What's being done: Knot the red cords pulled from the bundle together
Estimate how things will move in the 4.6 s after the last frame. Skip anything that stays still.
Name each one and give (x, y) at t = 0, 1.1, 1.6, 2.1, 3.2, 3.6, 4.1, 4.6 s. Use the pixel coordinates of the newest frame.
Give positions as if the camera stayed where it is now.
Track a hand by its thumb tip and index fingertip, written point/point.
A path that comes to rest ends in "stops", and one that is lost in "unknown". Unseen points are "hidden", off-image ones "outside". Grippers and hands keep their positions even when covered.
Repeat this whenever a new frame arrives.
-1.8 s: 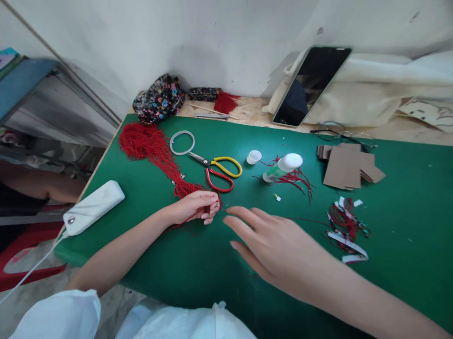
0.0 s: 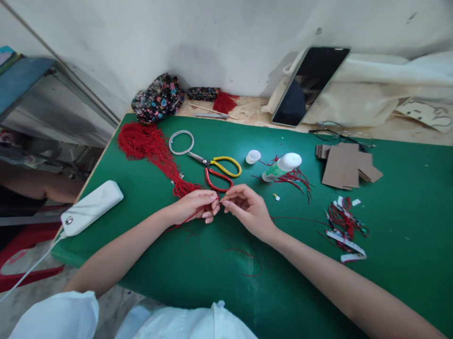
thin bunch of red cords: (217, 202) (216, 209) (215, 210) (215, 209) (217, 212) (217, 212) (219, 210) (219, 208)
left hand: (219, 196)/(213, 207) (223, 200)/(215, 210) stops
right hand: (223, 202)/(226, 197) (218, 210)/(218, 209) (220, 209)/(218, 210) (219, 208)/(220, 209) (218, 211)/(222, 213) (220, 208)/(224, 212) (220, 208)/(224, 206) (220, 206)/(223, 207)

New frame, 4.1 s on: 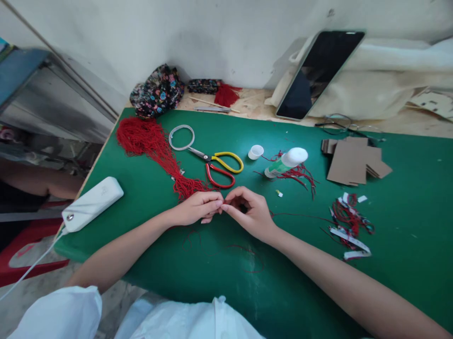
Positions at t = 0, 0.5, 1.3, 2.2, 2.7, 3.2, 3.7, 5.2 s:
thin bunch of red cords: (220, 207) (221, 205) (222, 206) (215, 200) (19, 230) (142, 195) (181, 192) (163, 213)
left hand: (226, 201)/(219, 212) (225, 199)/(218, 211) (225, 202)/(220, 213) (214, 198)/(210, 211) outside/(15, 166) (151, 157)/(158, 169) (186, 176)/(187, 185) (192, 183)/(193, 192)
right hand: (221, 205)/(226, 203) (222, 203)/(225, 204) (225, 201)/(227, 206) (218, 214)/(217, 212) (197, 245)/(201, 247) (182, 261)/(185, 253) (218, 200)/(221, 199) (249, 191)/(254, 196)

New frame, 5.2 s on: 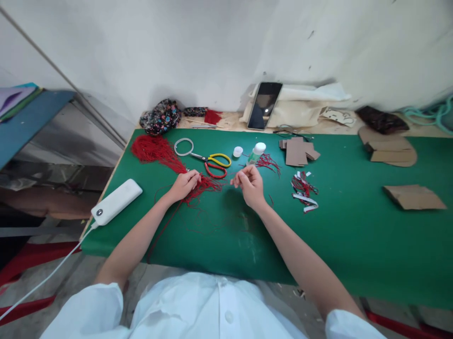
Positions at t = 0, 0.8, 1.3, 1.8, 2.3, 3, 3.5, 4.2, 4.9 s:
thin bunch of red cords: (178, 200) (185, 205) (186, 204) (177, 200) (184, 206) (195, 207) (186, 203) (188, 205) (196, 194)
left hand: (199, 175)/(199, 182) (198, 171)/(197, 178) (199, 172)/(196, 178) (179, 165)/(175, 168) (191, 170)/(189, 174) (206, 181)/(205, 187) (194, 171)/(193, 177) (198, 173)/(197, 179) (204, 174)/(203, 184)
right hand: (238, 172)/(242, 176) (211, 233)/(211, 236) (241, 293)/(239, 278) (306, 271)/(288, 258) (259, 217)/(261, 218) (236, 189)/(234, 188) (250, 189)/(249, 188) (208, 202)/(208, 198) (212, 193)/(212, 194)

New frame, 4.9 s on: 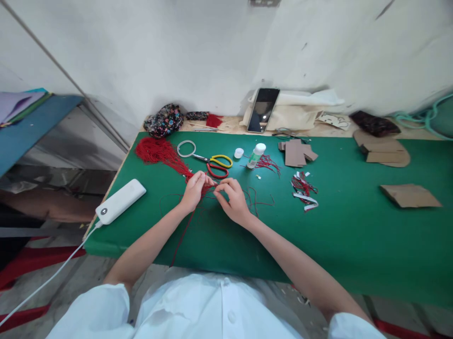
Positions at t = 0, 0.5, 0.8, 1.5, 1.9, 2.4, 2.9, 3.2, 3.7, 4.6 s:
thin bunch of red cords: (200, 193) (206, 205) (206, 205) (208, 206) (208, 206) (208, 207) (209, 208) (210, 207) (205, 182) (179, 192)
left hand: (207, 173)/(207, 183) (224, 185)/(218, 193) (223, 187)/(218, 194) (224, 190)/(221, 197) (224, 189)/(221, 198) (225, 192)/(218, 199) (226, 190)/(219, 199) (226, 191)/(220, 200) (181, 183)/(184, 195) (97, 177)/(126, 193)
right hand: (216, 191)/(215, 193) (220, 188)/(222, 192) (221, 189)/(221, 191) (223, 190)/(224, 192) (226, 187)/(226, 189) (221, 193)/(223, 194) (223, 193)/(227, 200) (225, 192)/(228, 200) (261, 171)/(261, 181) (258, 175)/(258, 185)

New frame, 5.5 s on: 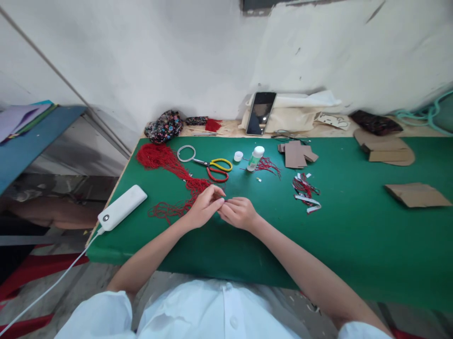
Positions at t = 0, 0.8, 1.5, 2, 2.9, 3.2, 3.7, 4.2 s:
left hand: (224, 199)/(225, 197) (223, 204)/(218, 212) stops
right hand: (218, 208)/(224, 213) (222, 204)/(227, 210) (225, 202)/(229, 208) (221, 200)/(215, 189) (234, 188)/(235, 189) (234, 189)/(235, 191) (238, 182)/(237, 185) (237, 182)/(239, 186)

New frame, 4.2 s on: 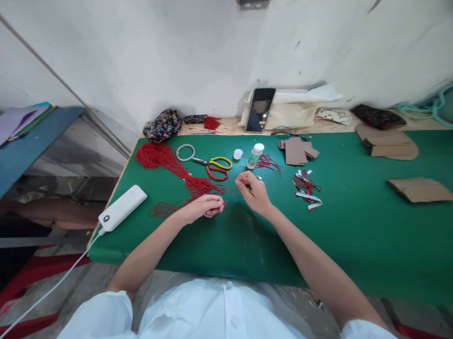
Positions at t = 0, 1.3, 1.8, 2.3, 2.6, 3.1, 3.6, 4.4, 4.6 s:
single red cord: (234, 185) (220, 196) (224, 189) (233, 186) (234, 188) (237, 183) (234, 185) (230, 188) (231, 187)
left hand: (225, 204)/(220, 210) (213, 185)/(212, 192) (213, 184)/(211, 192) (217, 189)/(214, 195) (215, 188)/(213, 195) stops
right hand: (237, 180)/(239, 184) (225, 203)/(221, 204) (232, 197)/(230, 197) (244, 185)/(242, 182) (244, 183)/(244, 178) (220, 200)/(217, 195) (222, 196)/(222, 202) (228, 197)/(232, 199) (230, 196)/(233, 197)

